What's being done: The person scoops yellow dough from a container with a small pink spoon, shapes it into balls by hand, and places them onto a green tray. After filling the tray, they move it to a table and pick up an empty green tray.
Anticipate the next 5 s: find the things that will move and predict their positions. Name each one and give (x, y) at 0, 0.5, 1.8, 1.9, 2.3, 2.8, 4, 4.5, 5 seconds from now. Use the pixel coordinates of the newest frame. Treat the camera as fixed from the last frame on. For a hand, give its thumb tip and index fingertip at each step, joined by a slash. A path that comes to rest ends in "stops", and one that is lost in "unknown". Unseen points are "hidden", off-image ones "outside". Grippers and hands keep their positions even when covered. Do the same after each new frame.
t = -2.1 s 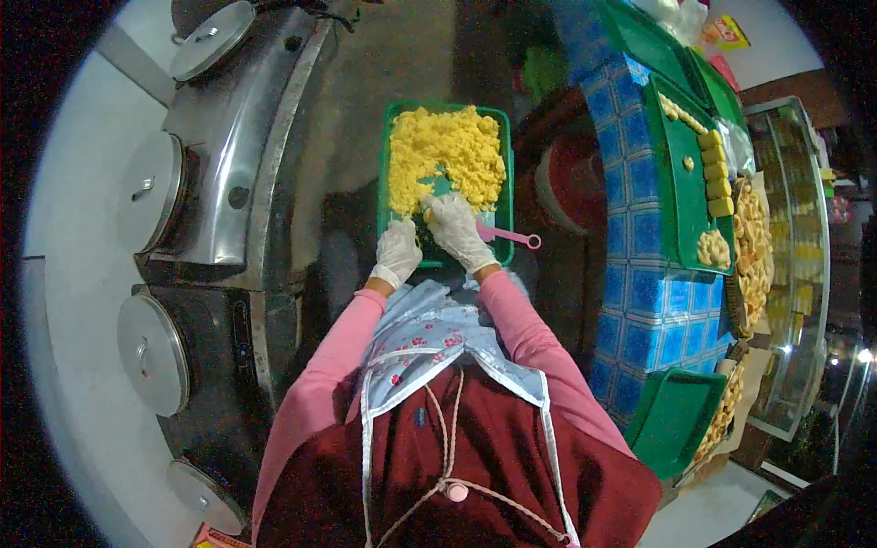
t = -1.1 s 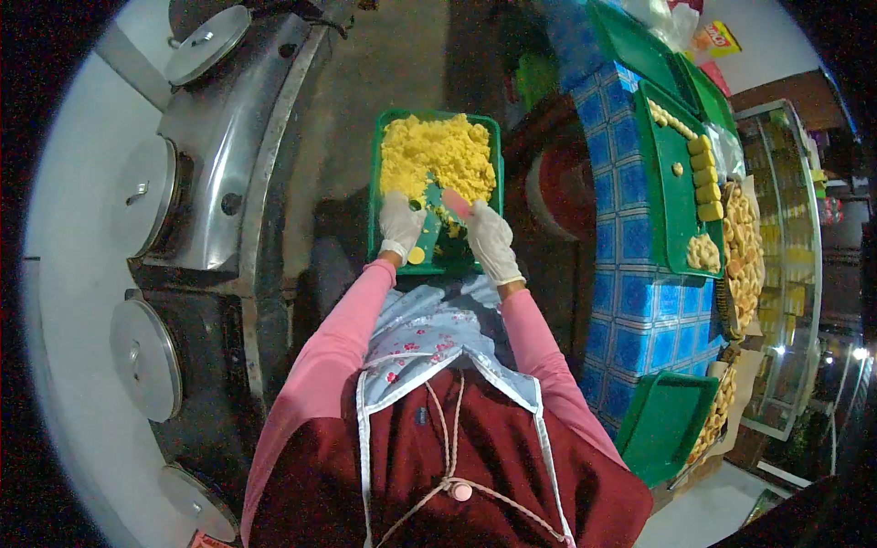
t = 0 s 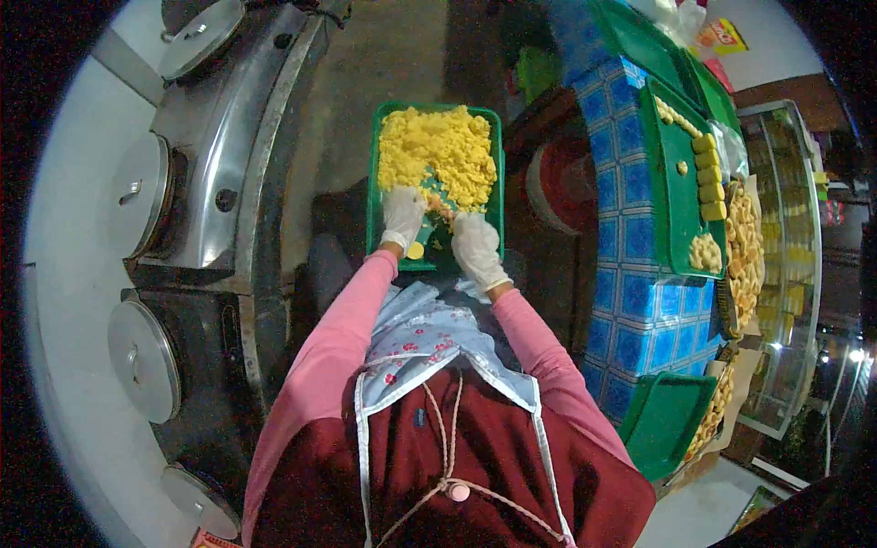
small pink spoon: (448, 214) (422, 206) (429, 213) (425, 212) (427, 227) (421, 221) (483, 255) (483, 255) (465, 234)
yellow dough disc: hidden hidden hidden hidden (424, 208) hidden (414, 217) (416, 248) (416, 250)
left hand: (425, 203)/(416, 199) (420, 198)/(407, 188) (426, 217)/(423, 199) (424, 212)/(422, 199) (428, 216)/(413, 194) (420, 214)/(417, 197) (408, 210)/(395, 197) (413, 188)/(404, 172) (429, 206)/(415, 193)
right hand: (458, 229)/(460, 219) (433, 218)/(427, 193) (450, 230)/(439, 207) (438, 227)/(432, 205) (438, 231)/(434, 214) (437, 222)/(430, 205) (414, 218)/(427, 208) (411, 255)/(419, 227) (461, 238)/(463, 221)

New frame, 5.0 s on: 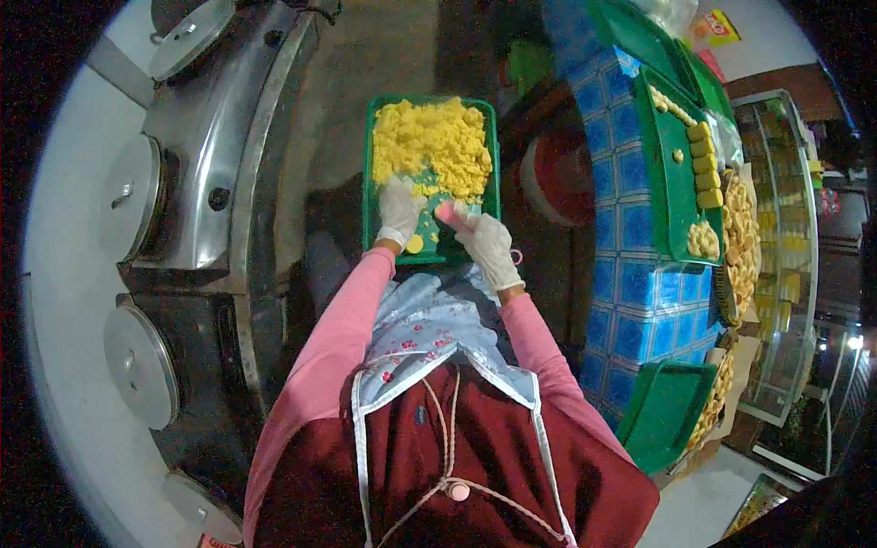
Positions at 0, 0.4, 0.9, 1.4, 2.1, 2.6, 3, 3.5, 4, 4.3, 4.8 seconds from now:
small pink spoon: (463, 225) (406, 195) (423, 219) (438, 200) (424, 201) (420, 201) (433, 209) (415, 206) (499, 224) (487, 222) (487, 222)
small green ring mold: (417, 192) (413, 193) (409, 194) (420, 192) hidden hidden (416, 197) (416, 200) (416, 203) (415, 195) (399, 166)
left hand: (424, 199)/(410, 186) (410, 183)/(399, 167) (410, 196)/(407, 176) (421, 194)/(417, 189) (415, 201)/(412, 189) (415, 201)/(412, 188) (416, 205)/(413, 187) (412, 207)/(404, 183) (417, 207)/(416, 188) (408, 209)/(407, 197) (408, 168)/(392, 161)
right hand: (458, 230)/(460, 212) (418, 201)/(413, 182) (430, 216)/(430, 205) (447, 203)/(442, 185) (443, 218)/(430, 191) (431, 210)/(427, 195) (441, 208)/(443, 207) (424, 210)/(422, 195) (453, 212)/(451, 206) (408, 206)/(427, 202) (404, 210)/(408, 191)

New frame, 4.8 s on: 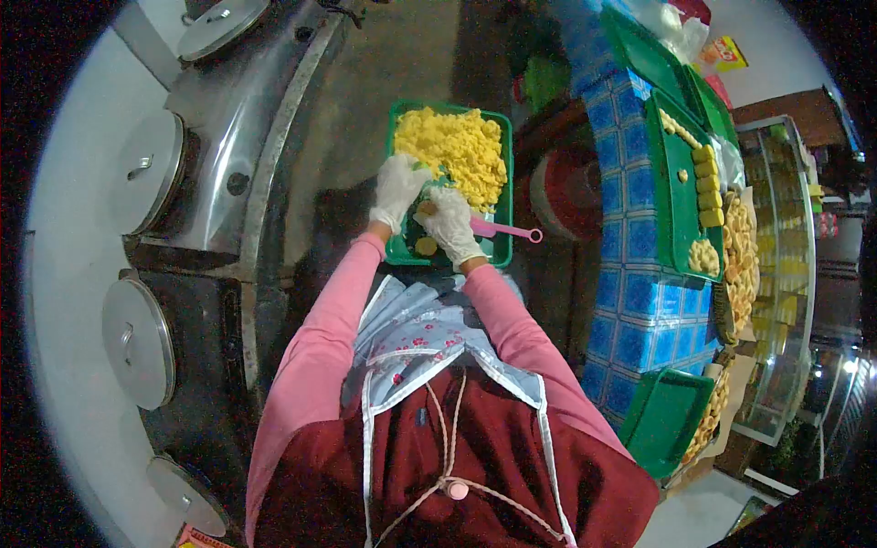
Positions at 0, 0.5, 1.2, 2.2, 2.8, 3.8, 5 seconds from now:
small pink spoon: (502, 229) (502, 229) (502, 229) (502, 229) (502, 229) (501, 232) (480, 234)
small green ring mold: (419, 169) (421, 181) (424, 196) (423, 200) (427, 200) (437, 208) hidden
yellow dough disc: (428, 208) (413, 242) hidden hidden (698, 158) stops
left hand: (428, 171)/(413, 164) (442, 197)/(432, 195) (433, 206)/(419, 194) (430, 209)/(419, 182) (438, 207)/(421, 187) (442, 222)/(440, 196) (428, 183)/(428, 162)
right hand: (421, 212)/(426, 194) (416, 245)/(421, 238) (515, 187)/(510, 174) (701, 154)/(689, 124) (602, 139)/(600, 135) (486, 220)/(487, 220) (490, 244)/(490, 226)

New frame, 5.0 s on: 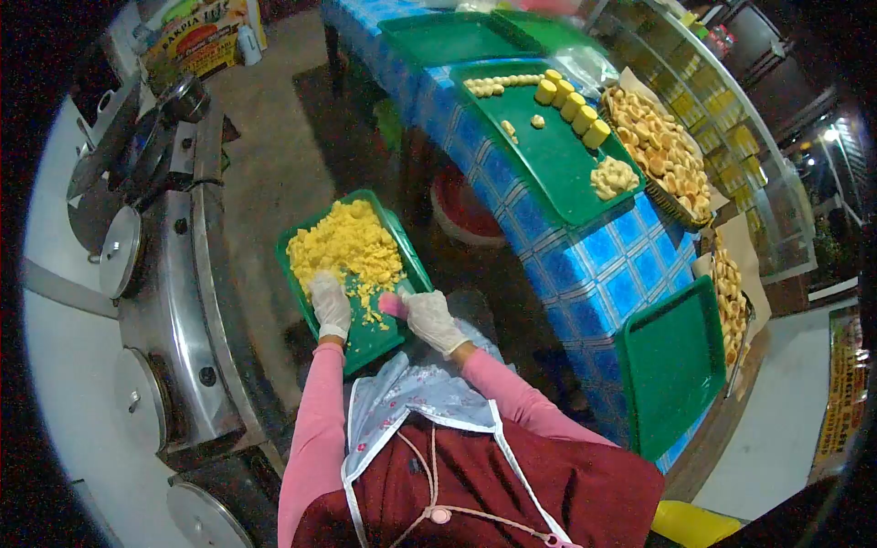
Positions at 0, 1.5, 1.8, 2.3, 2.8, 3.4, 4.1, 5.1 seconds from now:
small pink spoon: (397, 307) (376, 281) (368, 285) (372, 279) (359, 291) (362, 303) (371, 303) (428, 306)
small green ring mold: hidden hidden hidden hidden hidden hidden (352, 296) (361, 316)
yellow dough disc: hidden hidden hidden hidden hidden hidden (355, 290) (364, 313)
left hand: (341, 287)/(328, 272) (360, 289)/(347, 273) (357, 289)/(349, 278) (357, 285)/(343, 274) (350, 291)/(335, 276) (356, 302)/(340, 288) (353, 299)/(344, 282) (363, 319)/(357, 311)
right hand: (413, 308)/(404, 293) (378, 290)/(375, 286) (375, 304)/(370, 292) (374, 288)/(363, 270) (360, 297)/(354, 285) (361, 308)/(357, 296) (369, 313)/(368, 306) (357, 313)/(367, 301)

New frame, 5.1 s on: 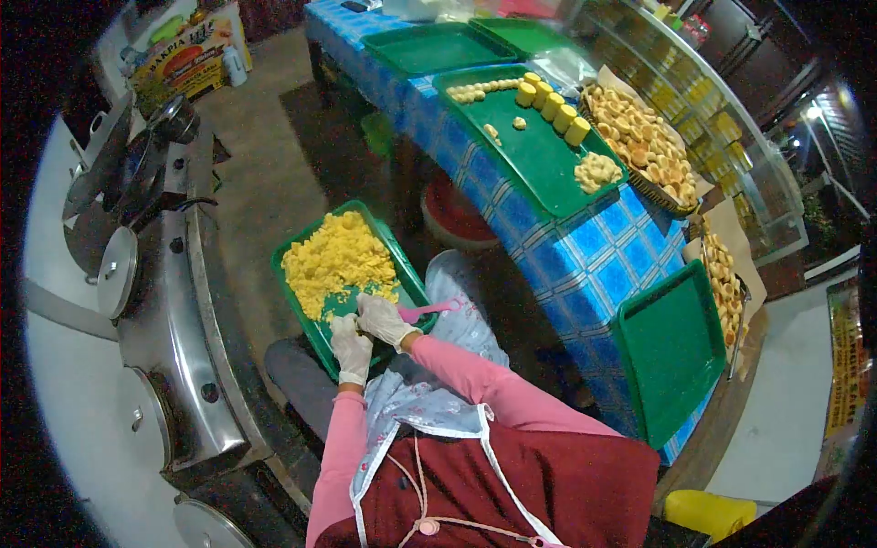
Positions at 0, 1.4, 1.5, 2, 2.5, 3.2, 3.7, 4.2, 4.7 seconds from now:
small pink spoon: (428, 310) (428, 310) (428, 310) (428, 310) (435, 311) (388, 308) (349, 301) (360, 309) (360, 303)
small green ring mold: (359, 325) (349, 328) (350, 328) hidden hidden hidden hidden (350, 303) (352, 304)
yellow dough disc: (362, 322) (531, 109) stops
left hand: (361, 328)/(355, 320) (360, 332)/(345, 322) (362, 332)/(346, 322) (348, 283)/(333, 273) (366, 307)/(354, 294) (353, 293)/(351, 287) (350, 297)/(351, 295) (357, 301)/(342, 287) (354, 305)/(345, 290)
right hand: (355, 322)/(363, 309) (533, 103)/(536, 96) (530, 101)/(531, 89) (436, 108)/(448, 105) (378, 318)/(387, 312) (387, 300)/(395, 306) (355, 300)/(349, 287) (379, 320)/(369, 311) (380, 317)/(364, 300)

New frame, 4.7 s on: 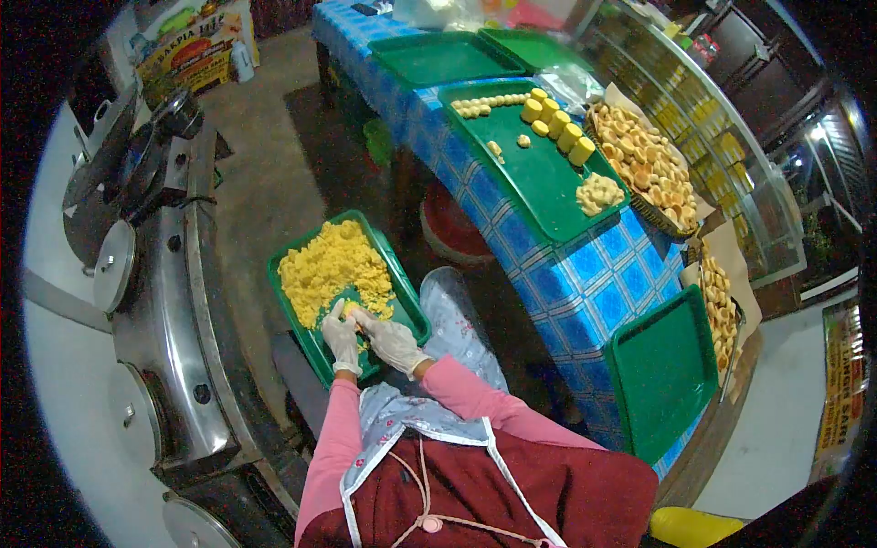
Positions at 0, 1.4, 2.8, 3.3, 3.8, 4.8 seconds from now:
small pink spoon: (355, 314) (361, 328) (351, 320) (366, 332) (406, 332) (406, 332)
yellow dough disc: (351, 310) (351, 309) hidden (352, 317) (354, 321) (356, 290)
left hand: (349, 315)/(340, 300) (349, 321)/(342, 302) (344, 313)/(350, 320) (345, 319)/(345, 310) (354, 328)/(345, 316) (344, 325)/(329, 315)
right hand: (374, 330)/(359, 312) (369, 333)/(366, 320) (366, 326)/(357, 310) (373, 329)/(376, 326) (353, 324)/(359, 316) (350, 303)/(349, 287)

